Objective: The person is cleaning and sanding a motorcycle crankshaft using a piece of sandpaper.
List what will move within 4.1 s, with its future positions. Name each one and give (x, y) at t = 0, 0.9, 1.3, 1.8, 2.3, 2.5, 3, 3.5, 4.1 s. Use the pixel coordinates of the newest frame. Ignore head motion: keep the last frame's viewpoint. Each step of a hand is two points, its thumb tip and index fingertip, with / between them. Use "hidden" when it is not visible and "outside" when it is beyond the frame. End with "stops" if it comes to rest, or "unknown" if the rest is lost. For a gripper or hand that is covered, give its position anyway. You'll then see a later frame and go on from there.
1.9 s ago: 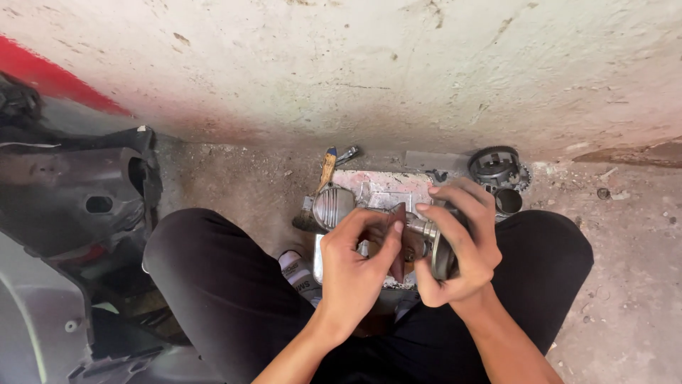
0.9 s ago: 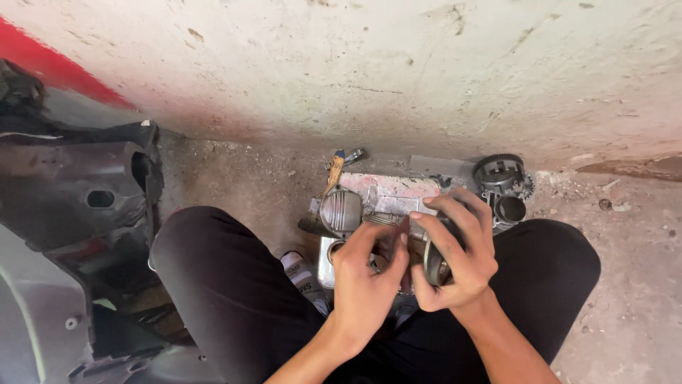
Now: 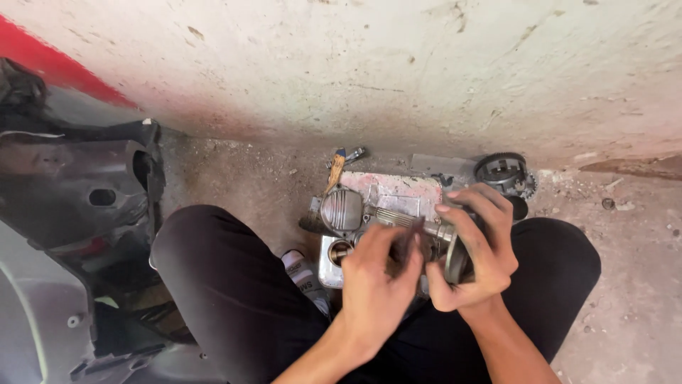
splined metal shaft with round flywheel: (448, 235) (470, 233) (469, 238) (468, 232) (474, 227) (468, 233) (472, 229) (472, 217) (468, 219)
folded reddish-brown sandpaper: (411, 235) (401, 231) (421, 226) (423, 219) (429, 224) (423, 217) (415, 239) (416, 273) (370, 237)
left hand: (418, 244)/(407, 236) (405, 238)/(395, 227) (427, 231)/(417, 225) (427, 224)/(416, 217) (434, 231)/(425, 225) (428, 226)/(417, 217) (418, 239)/(408, 230) (416, 262)/(413, 254) (361, 223)/(364, 216)
right hand: (438, 253)/(444, 207) (459, 255)/(474, 200) (456, 262)/(468, 211) (452, 250)/(467, 202) (458, 244)/(476, 194) (451, 254)/(466, 203) (465, 251)/(477, 189) (490, 237)/(481, 169) (485, 243)/(483, 173)

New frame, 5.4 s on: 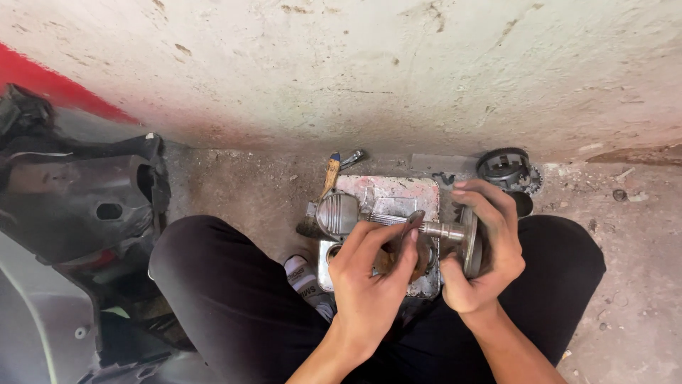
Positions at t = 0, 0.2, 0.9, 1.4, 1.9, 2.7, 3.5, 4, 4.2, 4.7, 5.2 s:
splined metal shaft with round flywheel: (456, 233) (459, 235) (454, 235) (461, 232) (459, 230) (452, 234) (442, 235) (441, 237) (441, 239) (446, 238) (440, 237)
folded reddish-brown sandpaper: (408, 228) (418, 238) (410, 219) (418, 251) (407, 258) (397, 215) (396, 232) (408, 242) (389, 218) (410, 243) (397, 220)
left hand: (412, 238)/(402, 224) (422, 246)/(413, 235) (416, 225)/(406, 215) (425, 250)/(416, 244) (411, 258)/(402, 249) (401, 219)/(391, 210) (404, 236)/(394, 227) (414, 247)/(405, 239) (396, 223)/(384, 217) (416, 248)/(408, 238) (402, 225)/(393, 216)
right hand: (450, 255)/(462, 195) (446, 253)/(458, 199) (437, 245)/(451, 197) (455, 252)/(469, 188) (472, 256)/(470, 184) (435, 250)/(448, 194) (427, 244)/(439, 201) (428, 248)/(438, 202) (427, 253)/(436, 203) (429, 243)/(443, 197) (428, 254)/(438, 201)

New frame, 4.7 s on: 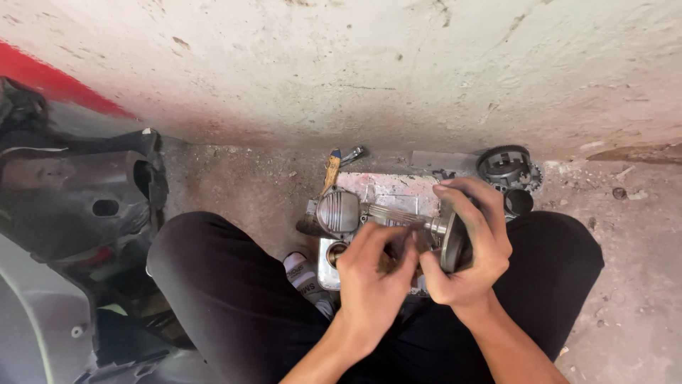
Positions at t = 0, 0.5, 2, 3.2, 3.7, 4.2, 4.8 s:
splined metal shaft with round flywheel: (445, 231) (439, 230) (430, 248) (447, 214) (439, 212) (436, 199) (462, 197)
folded reddish-brown sandpaper: (409, 237) (396, 213) (402, 233) (408, 212) (414, 219) (360, 178) (355, 182)
left hand: (415, 242)/(407, 232) (401, 218)/(392, 210) (407, 240)/(397, 232) (410, 222)/(400, 204) (409, 224)/(406, 210) (363, 181)/(356, 169) (358, 188)/(350, 179)
right hand: (428, 237)/(443, 190) (427, 247)/(438, 194) (418, 255)/(421, 218) (458, 219)/(447, 166) (464, 198)/(435, 175) (456, 192)/(437, 170) (501, 176)/(428, 175)

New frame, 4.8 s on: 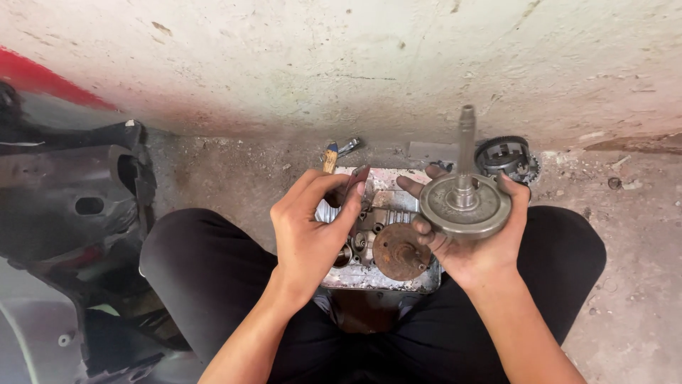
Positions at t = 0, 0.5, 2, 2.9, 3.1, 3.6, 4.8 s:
splined metal shaft with round flywheel: (465, 194) (487, 192) (574, 148) outside (660, 54) (537, 161) (421, 138)
folded reddish-brown sandpaper: (355, 181) (367, 180) (379, 118) (451, 16) (411, 83) (370, 205) (391, 76)
left hand: (359, 187)/(349, 178) (371, 186)/(362, 176) (368, 68)/(383, 63) outside outside (383, 153)/(407, 181) (388, 62)/(395, 43)
right hand: (506, 173)/(429, 171) (514, 180)/(446, 167) (512, 172)/outside (679, 72)/outside (630, 98)/outside (549, 159)/(534, 94) (479, 82)/(398, 104)

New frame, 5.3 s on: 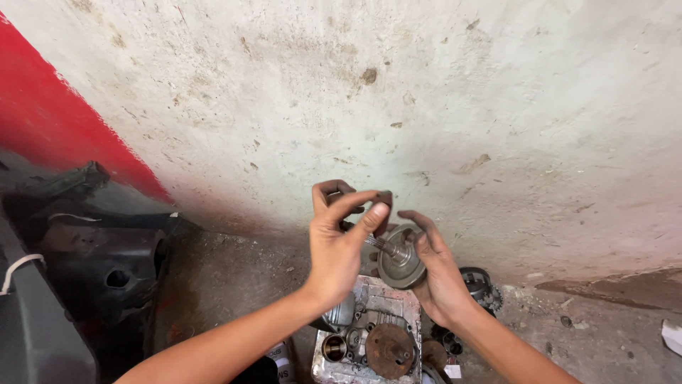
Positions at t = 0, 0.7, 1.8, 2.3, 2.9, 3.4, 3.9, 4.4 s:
splined metal shaft with round flywheel: (399, 254) (400, 293) (412, 285) (396, 292) (390, 314) (391, 337) (416, 352) (413, 325)
folded reddish-brown sandpaper: (383, 212) (401, 236) (426, 237) (434, 244) (449, 228) (463, 249) (472, 266) (446, 233)
left hand: (386, 213)/(384, 200) (398, 244)/(395, 231) (417, 271)/(418, 255) (398, 258)/(408, 262) (401, 267)/(416, 274) (417, 289)/(431, 296) (443, 302)/(454, 310) (434, 276)/(440, 286)
right hand: (424, 230)/(402, 214) (406, 245)/(383, 245) (451, 245)/(401, 250) (435, 237)/(410, 243) (452, 238)/(447, 225) (472, 260)/(478, 241) (465, 268)/(473, 261) (459, 253)/(466, 247)

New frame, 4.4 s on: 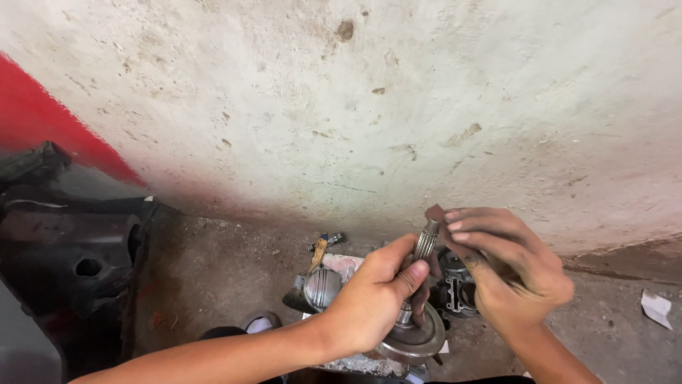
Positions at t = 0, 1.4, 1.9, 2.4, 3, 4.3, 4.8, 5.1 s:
splined metal shaft with round flywheel: (406, 317) (392, 312) (376, 310) (378, 315) (378, 313) (378, 318) stops
folded reddish-brown sandpaper: (440, 219) (424, 225) (423, 230) (422, 228) (418, 238) (406, 242) stops
left hand: (427, 264)/(433, 274) (404, 264)/(396, 263) (396, 245)/(403, 265) (399, 245)/(397, 267) (402, 244)/(395, 269) (402, 251)/(397, 270) (402, 251)/(402, 271) (403, 253)/(407, 267)
right hand: (454, 239)/(462, 233) (420, 242)/(428, 232) (418, 234)/(426, 219) (420, 236)/(432, 219) (418, 238)/(423, 226) (416, 240)/(418, 229) (415, 245)/(417, 233) (414, 248)/(415, 233)

